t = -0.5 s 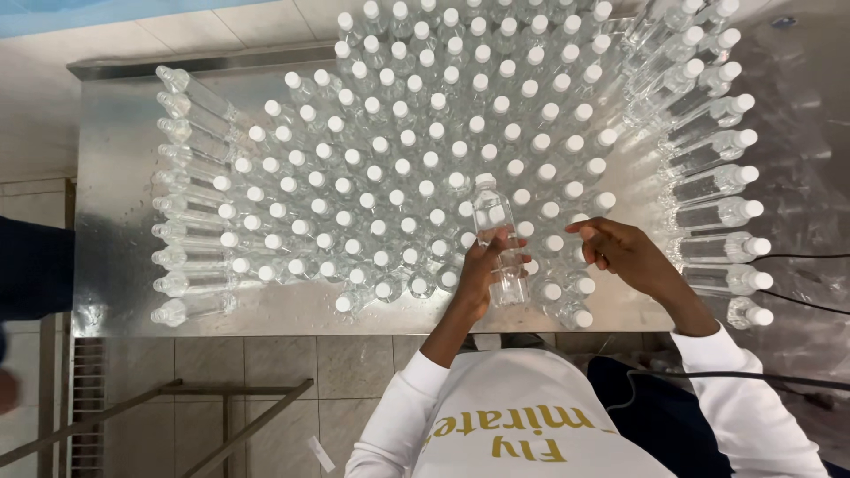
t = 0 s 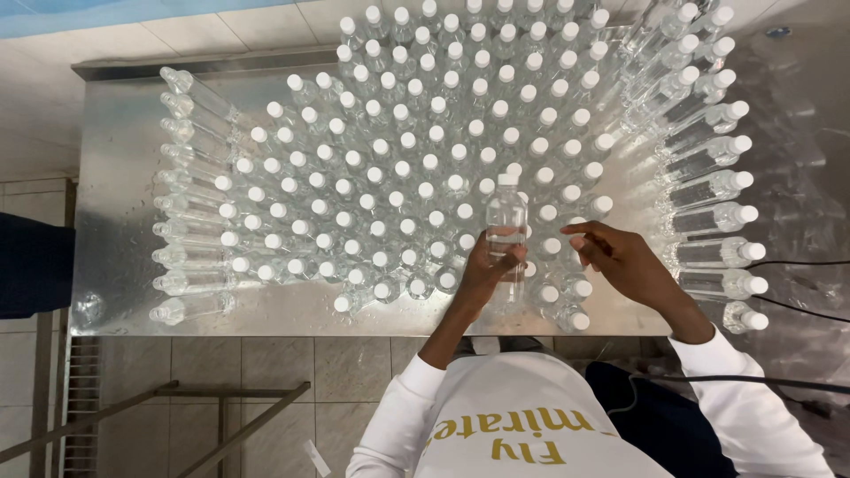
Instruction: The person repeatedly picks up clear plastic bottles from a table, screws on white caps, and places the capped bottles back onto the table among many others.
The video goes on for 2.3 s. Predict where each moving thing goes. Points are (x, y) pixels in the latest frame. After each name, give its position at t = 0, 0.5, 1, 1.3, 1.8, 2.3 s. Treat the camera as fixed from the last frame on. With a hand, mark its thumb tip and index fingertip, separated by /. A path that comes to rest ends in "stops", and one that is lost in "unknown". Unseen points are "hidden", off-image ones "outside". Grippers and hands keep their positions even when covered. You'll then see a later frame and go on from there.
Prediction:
clear plastic bottle with white cap: (506, 235) (519, 296) (531, 319) (541, 313) (529, 367) (583, 279)
left hand: (520, 252)/(512, 233) (518, 328)/(527, 288) (513, 355)/(529, 314) (531, 352)/(534, 308) (514, 372)/(530, 393) (592, 319)/(562, 262)
right hand: (577, 239)/(565, 232) (570, 282)/(559, 255) (581, 324)/(574, 286) (586, 300)/(608, 330) (600, 416)/(611, 349) (617, 252)/(624, 282)

